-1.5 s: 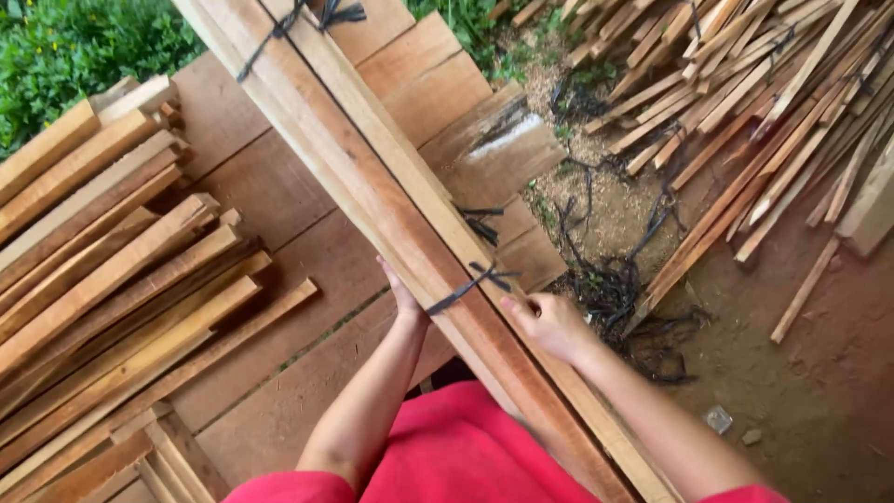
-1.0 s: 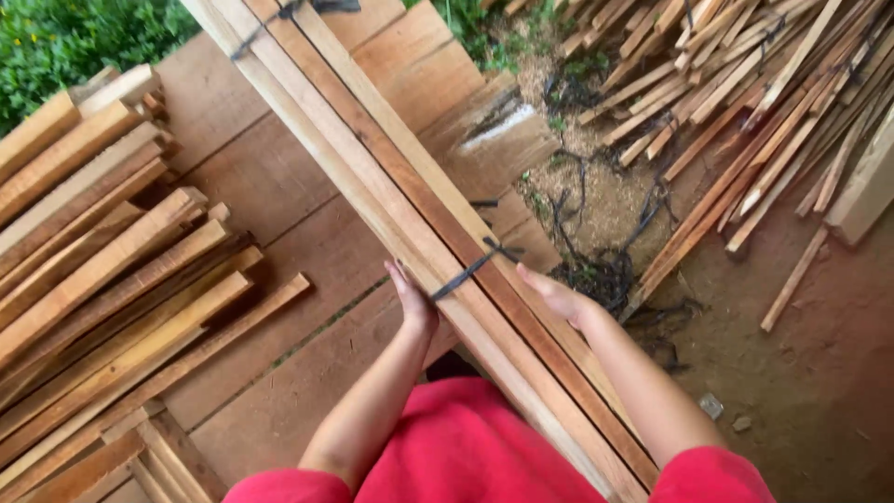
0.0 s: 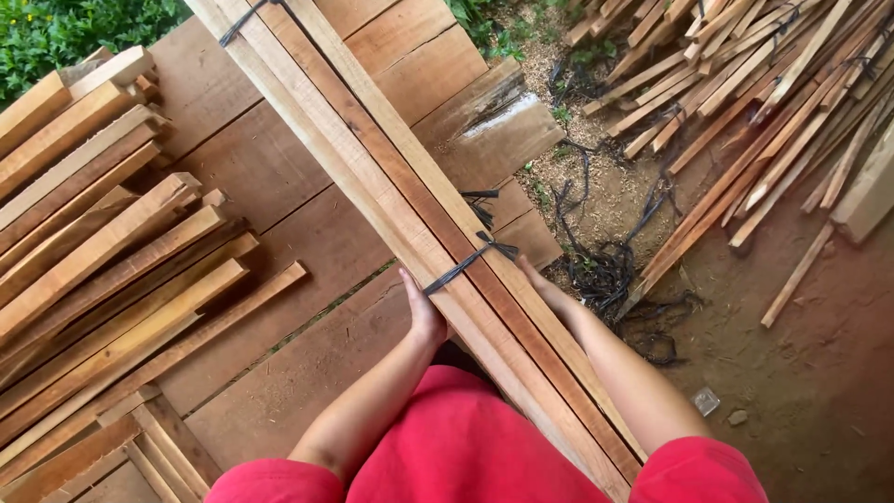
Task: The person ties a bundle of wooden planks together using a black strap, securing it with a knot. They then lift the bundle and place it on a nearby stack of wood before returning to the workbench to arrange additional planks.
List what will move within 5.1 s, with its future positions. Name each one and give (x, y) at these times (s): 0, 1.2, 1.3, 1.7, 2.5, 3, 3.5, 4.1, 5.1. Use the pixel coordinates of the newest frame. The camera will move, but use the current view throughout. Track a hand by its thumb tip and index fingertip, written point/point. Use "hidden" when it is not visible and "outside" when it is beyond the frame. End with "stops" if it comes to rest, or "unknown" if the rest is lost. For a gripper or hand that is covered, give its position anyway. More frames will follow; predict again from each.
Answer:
tied bundle of wooden planks: (436, 238) (441, 210) (445, 218) (457, 214) outside outside outside hidden hidden
left hand: (393, 277)/(419, 270) (349, 92)/(327, 89) (356, 94)/(330, 86) (362, 96)/(328, 100) (310, 141)/(273, 132) (297, 213)/(252, 224) (244, 329)/(210, 336) (195, 408)/(189, 404) (192, 401)/(196, 397)
right hand: (519, 274)/(514, 274) (490, 233)/(508, 259) (490, 241)/(508, 257) (503, 252)/(520, 252) (544, 143)/(572, 93) (470, 180)/(455, 133) (362, 201)/(329, 234) (283, 294)/(297, 275) (299, 292)/(306, 268)

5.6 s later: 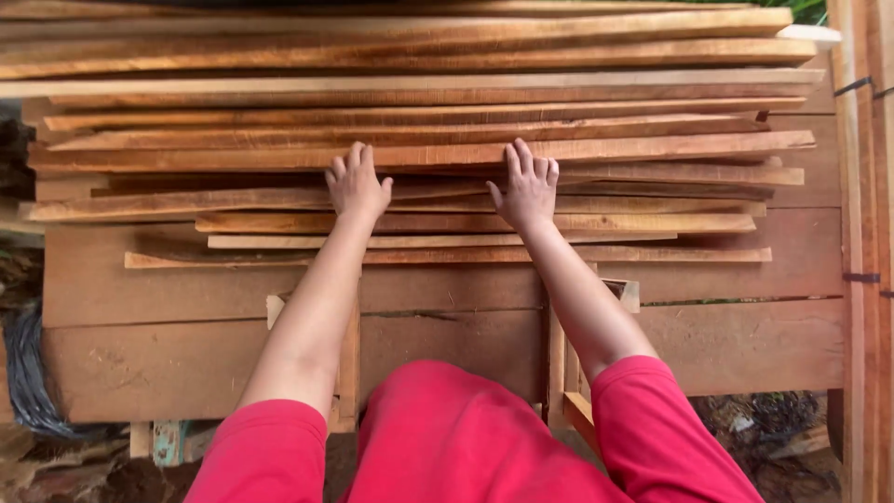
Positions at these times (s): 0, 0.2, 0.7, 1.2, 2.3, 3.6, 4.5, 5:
long reddish-brown wooden plank: (430, 154) (434, 156) (452, 189) (457, 293) (438, 284) (444, 340) (443, 356) (448, 343)
left hand: (394, 182)/(372, 152) (385, 180)/(369, 147) (391, 207)/(386, 179) (396, 316)/(396, 296) (418, 288)/(405, 274) (413, 357)/(407, 332) (412, 365)/(411, 347) (415, 349)/(406, 331)
right hand: (493, 186)/(512, 148) (492, 183)/(513, 142) (520, 206)/(537, 180) (537, 310)/(544, 287) (478, 280)/(491, 280) (494, 358)/(499, 336) (496, 371)/(502, 353) (500, 348)/(517, 334)

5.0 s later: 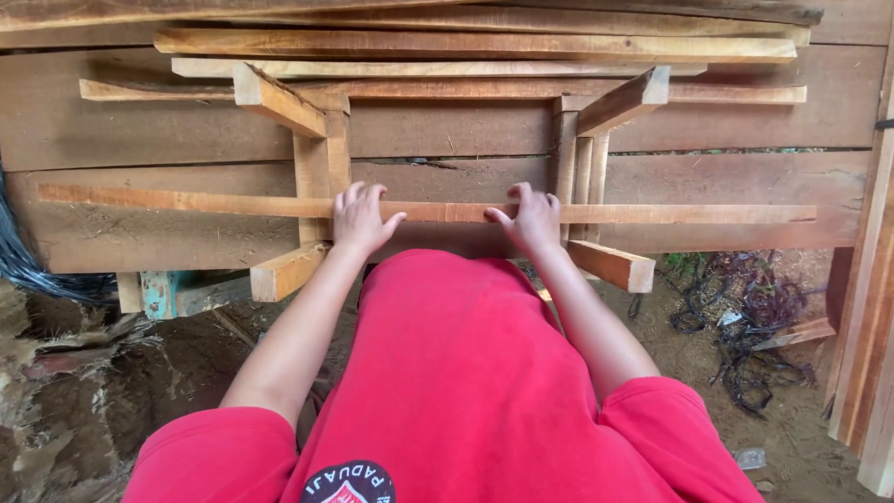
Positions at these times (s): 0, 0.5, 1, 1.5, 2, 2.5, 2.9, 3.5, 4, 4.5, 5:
long reddish-brown wooden plank: (436, 211) (438, 232) (440, 227) (445, 226) (437, 236) stops
shorter golden wooden plank: (475, 45) (475, 45) (475, 45) (475, 45) (475, 45) (460, 41) (467, 32) (448, 141) (448, 153) (444, 193) (445, 232)
left hand: (400, 217)/(390, 199) (398, 240)/(392, 224) (408, 236)/(402, 216) (411, 206)/(400, 214) (407, 68)/(395, 40) (396, 67)/(382, 34) (385, 51)/(370, 12) (413, 143)/(399, 137) (410, 170)/(407, 150) (412, 205)/(402, 190) (415, 231)/(407, 226)
right hand: (493, 213)/(512, 197) (497, 240)/(508, 222) (493, 236)/(500, 214) (492, 195)/(506, 205) (489, 67)/(502, 40) (490, 55)/(505, 16) (506, 36)/(513, 13) (471, 146)/(490, 134) (462, 166)/(469, 138) (469, 205)/(486, 188) (468, 238)/(482, 225)

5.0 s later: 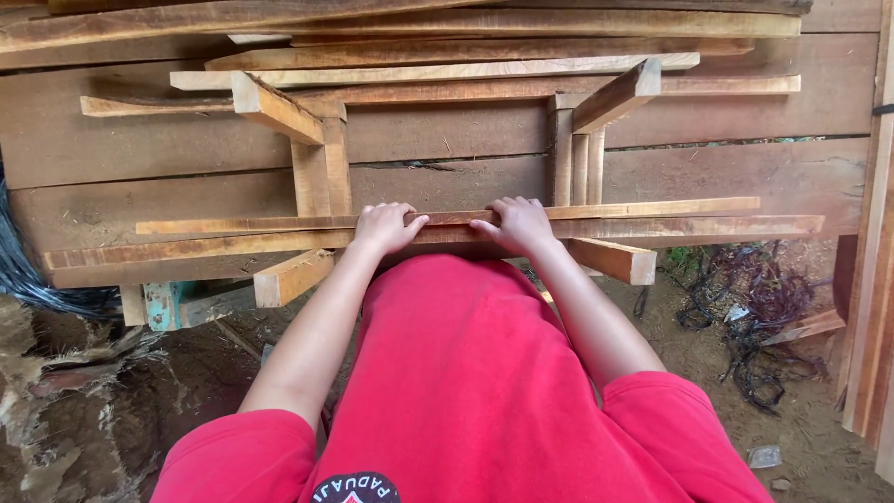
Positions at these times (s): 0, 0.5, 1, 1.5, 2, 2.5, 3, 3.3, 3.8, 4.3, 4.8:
shorter golden wooden plank: (451, 218) (451, 189) (451, 205) (445, 191) (450, 206) (452, 199) (455, 199) (454, 198) (453, 196) (455, 207) (449, 204)
left hand: (422, 218)/(413, 214) (422, 203)/(416, 178) (427, 208)/(413, 209) (425, 202)/(412, 183) (428, 237)/(416, 199) (434, 233)/(417, 186) (435, 228)/(423, 191) (434, 228)/(423, 191) (435, 227)/(423, 188) (439, 234)/(421, 210) (414, 36)/(405, 17)
right hand: (475, 222)/(488, 209) (484, 205)/(495, 179) (480, 208)/(494, 198) (479, 203)/(492, 181) (471, 213)/(481, 195) (460, 210)/(476, 193) (465, 202)/(471, 189) (463, 231)/(467, 187) (454, 218)/(467, 185) (456, 190)/(472, 194) (483, 49)/(491, 38)

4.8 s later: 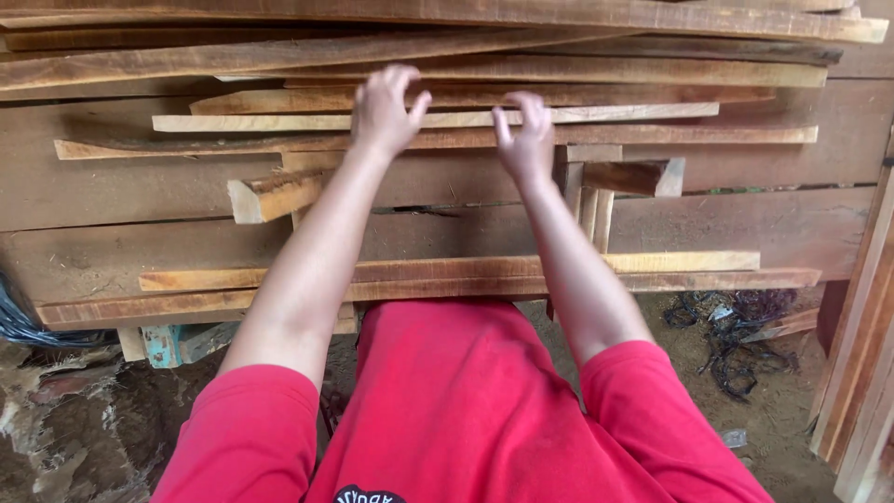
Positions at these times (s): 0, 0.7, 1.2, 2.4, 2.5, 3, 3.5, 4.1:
tapered brown wooden plank: (454, 10) (450, 39) (449, 158) (447, 223) (447, 231) (444, 245) stops
left hand: (424, 100)/(416, 79) (396, 55)/(383, 3) (390, 170)/(366, 167) (434, 285)/(426, 205) (432, 281)/(426, 216) (428, 277)/(419, 226) (430, 292)/(415, 225) (428, 281)/(419, 234)
right hand: (495, 116)/(505, 104) (498, 59)/(511, 29) (520, 173)/(520, 146) (454, 232)/(468, 210) (454, 243)/(467, 222) (456, 253)/(469, 239) (454, 253)/(467, 233) (443, 263)/(462, 249)

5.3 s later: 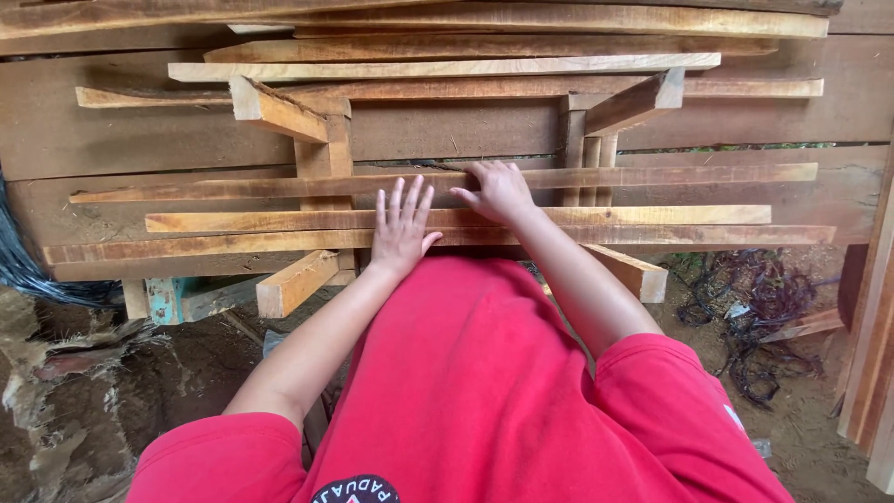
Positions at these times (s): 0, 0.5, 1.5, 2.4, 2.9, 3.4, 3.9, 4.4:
shorter golden wooden plank: (460, 219) (460, 219) (484, 212) (482, 209) stops
tapered brown wooden plank: (450, 182) (450, 197) (466, 197) (447, 193) (442, 195) (451, 189) (436, 181) (437, 196)
left hand: (439, 233)/(430, 188) (440, 233)/(420, 189) (442, 234)/(423, 182) (440, 230)/(424, 179) (441, 228)/(425, 187) (450, 224)/(440, 177) (442, 232)/(426, 171) (445, 160)/(430, 153)
right hand: (456, 190)/(469, 174) (448, 215)/(469, 198) (479, 221)/(496, 202) (458, 214)/(475, 200) (449, 217)/(473, 196) (449, 212)/(471, 191) (445, 204)/(476, 183) (469, 126)/(482, 121)

